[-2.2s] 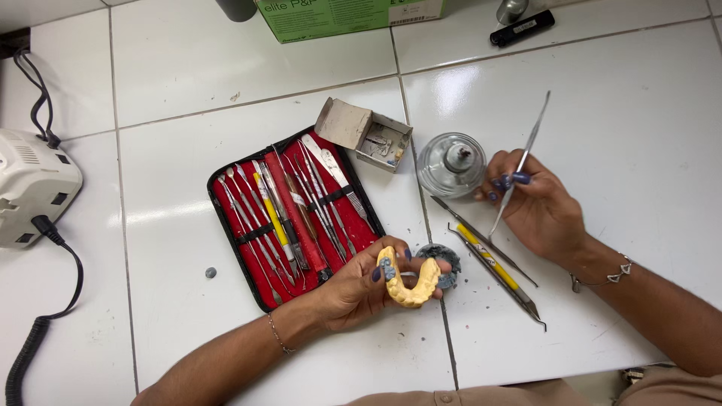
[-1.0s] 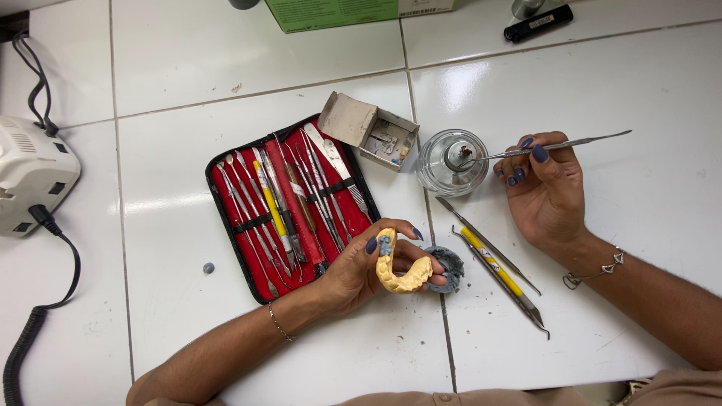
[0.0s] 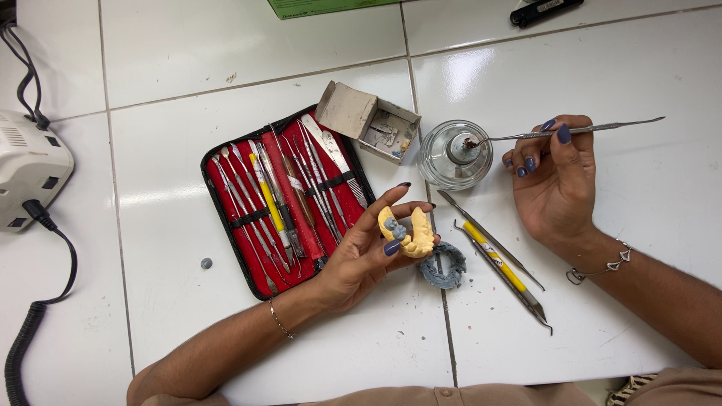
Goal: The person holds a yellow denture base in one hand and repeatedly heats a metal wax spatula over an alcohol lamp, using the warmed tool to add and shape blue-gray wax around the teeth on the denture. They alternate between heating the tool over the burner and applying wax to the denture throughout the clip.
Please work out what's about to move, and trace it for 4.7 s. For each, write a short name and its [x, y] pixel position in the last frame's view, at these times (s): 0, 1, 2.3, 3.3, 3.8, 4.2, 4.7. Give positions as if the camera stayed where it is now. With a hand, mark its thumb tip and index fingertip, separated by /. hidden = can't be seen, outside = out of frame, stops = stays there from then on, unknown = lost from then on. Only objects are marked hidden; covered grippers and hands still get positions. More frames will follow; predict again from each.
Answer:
yellow dental arch model with blue-gray wax: [407, 233] [415, 245] [424, 241] [440, 232] stops
long metal wax spatula: [569, 131] [560, 131] [564, 147] [562, 230] [574, 254] stops
left hand: [393, 246]/[403, 187] [397, 252]/[419, 203] [424, 266]/[407, 218] [441, 257]/[426, 213] [441, 259]/[429, 214] [442, 261]/[432, 217] [442, 264]/[432, 220]
right hand: [559, 135]/[554, 144] [554, 134]/[545, 145] [555, 142]/[554, 160] [528, 234]/[525, 228] [523, 249]/[536, 232] [524, 251]/[534, 234] [527, 254]/[532, 234]

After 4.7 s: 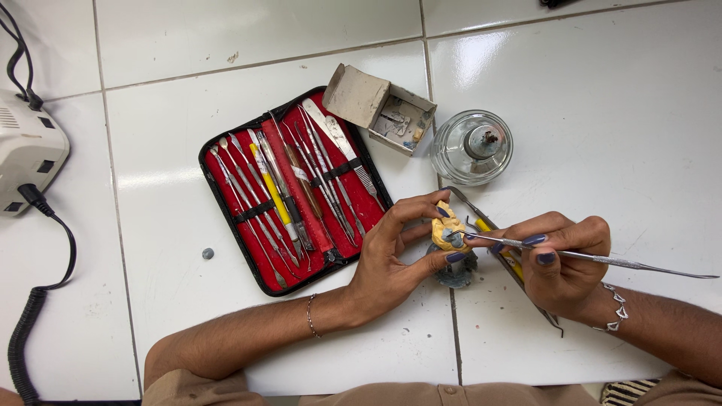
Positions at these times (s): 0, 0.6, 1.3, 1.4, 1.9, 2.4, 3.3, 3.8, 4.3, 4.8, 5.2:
right hand: [539, 252]/[545, 231] [542, 255]/[547, 234] [537, 256]/[542, 233] [535, 255]/[542, 232] [539, 259]/[545, 239] [538, 261]/[547, 240] [539, 261]/[546, 238] [535, 261]/[545, 239] [543, 260]/[550, 239] [539, 260]/[549, 238] [548, 261]/[559, 237]

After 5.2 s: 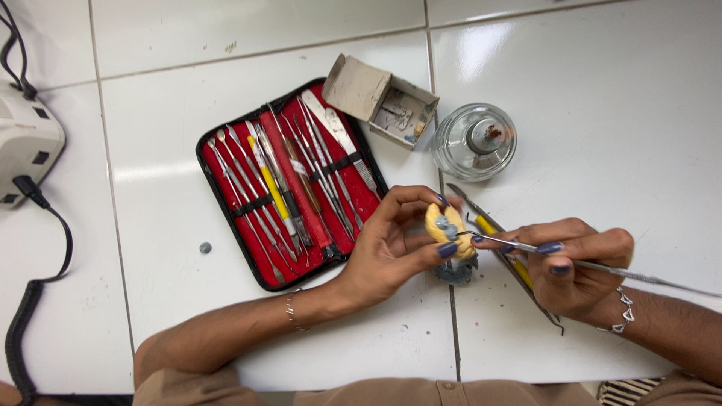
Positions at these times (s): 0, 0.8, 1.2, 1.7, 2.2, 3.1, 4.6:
long metal wax spatula: [593, 265] [600, 202] [599, 198] [598, 196] [602, 235] [578, 272] [577, 269]
left hand: [446, 252]/[440, 196] [439, 259]/[443, 210] [437, 256]/[440, 206] [434, 259]/[429, 207] [436, 257]/[426, 216] [438, 258]/[427, 225] [438, 258]/[427, 225]
right hand: [549, 258]/[561, 234] [575, 189]/[579, 176] [578, 191]/[584, 178] [575, 186]/[580, 171] [553, 225]/[557, 210] [525, 267]/[528, 247] [526, 265]/[526, 246]

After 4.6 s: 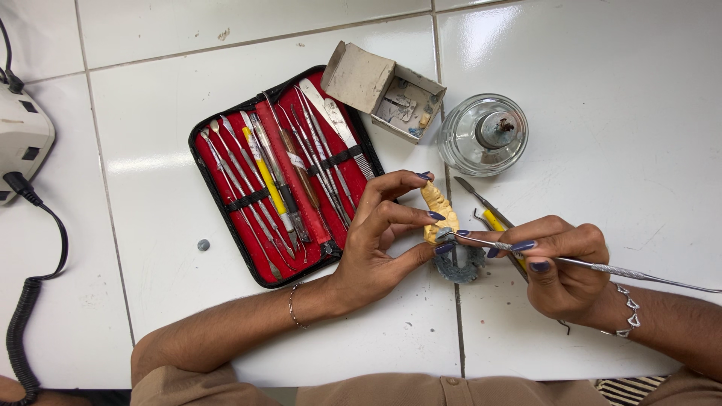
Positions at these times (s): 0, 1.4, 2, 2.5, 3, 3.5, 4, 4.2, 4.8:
yellow dental arch model with blue-gray wax: [440, 215] [430, 224] [440, 236] [442, 240] [443, 243] stops
long metal wax spatula: [584, 264] [622, 192] [591, 268] [592, 271] [592, 272] [592, 272] [591, 274] stops
left hand: [441, 252]/[431, 219] [414, 238]/[437, 188] [432, 256]/[447, 201] [437, 261]/[450, 204] [438, 263]/[452, 208] stops
right hand: [532, 260]/[532, 241] [593, 177]/[604, 164] [546, 276]/[546, 256] [526, 270]/[537, 262] [517, 267]/[535, 261] [522, 271]/[538, 260] [521, 273]/[544, 260] [522, 269]/[548, 265] [532, 270]/[551, 265]

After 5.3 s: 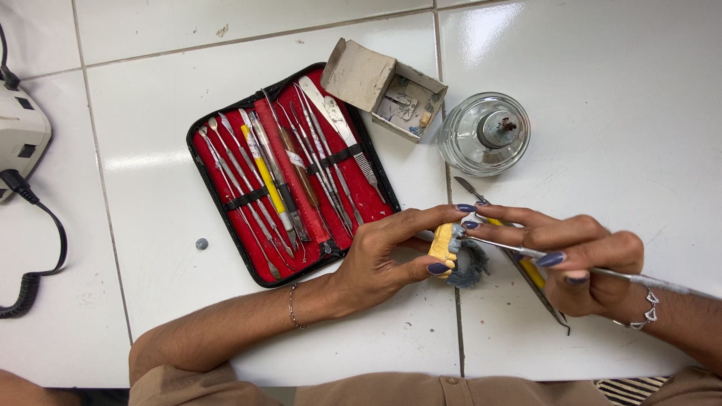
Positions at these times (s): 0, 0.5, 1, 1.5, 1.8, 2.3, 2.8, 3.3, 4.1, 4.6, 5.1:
yellow dental arch model with blue-gray wax: [446, 247] [446, 249] [446, 249] [447, 250] [447, 250] [445, 250] [445, 250] [444, 247] [422, 211] [410, 207] [405, 199]
long metal wax spatula: [596, 270] [594, 250] [595, 248] [594, 244] [593, 246] [595, 238] [596, 227] [597, 230] [623, 184] [617, 189] [615, 184]
left hand: [442, 266]/[455, 212] [441, 267]/[455, 213] [441, 267]/[455, 214] [442, 272]/[455, 217] [443, 273]/[455, 217] [441, 271]/[454, 218] [440, 270]/[453, 218] [440, 267]/[450, 215] [398, 224]/[422, 165] [385, 222]/[414, 159] [388, 216]/[405, 151]
right hand: [535, 276]/[552, 258] [562, 255]/[551, 237] [560, 253]/[553, 233] [562, 250]/[556, 230] [566, 250]/[560, 232] [574, 245]/[562, 230] [568, 229]/[558, 219] [579, 236]/[566, 219] [585, 170]/[605, 159] [577, 176]/[596, 163] [580, 171]/[596, 161]

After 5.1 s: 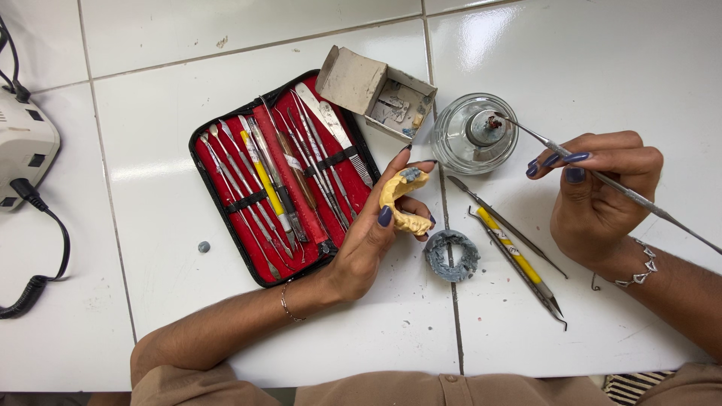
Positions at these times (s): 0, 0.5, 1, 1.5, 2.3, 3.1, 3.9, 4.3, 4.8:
yellow dental arch model with blue-gray wax: [402, 200] [406, 215] [412, 220] stops
long metal wax spatula: [608, 180] [583, 224] stops
left hand: [385, 216]/[401, 153] [372, 219]/[416, 198] [379, 223]/[417, 203] [378, 224]/[418, 204] [378, 224]/[418, 203] [380, 221]/[418, 204] [377, 232]/[418, 206] [380, 225]/[418, 205] [378, 232]/[418, 204]
right hand: [573, 169]/[589, 159] [538, 224]/[536, 208] [533, 233]/[530, 217] [531, 227]/[528, 213] [535, 228]/[534, 213] stops

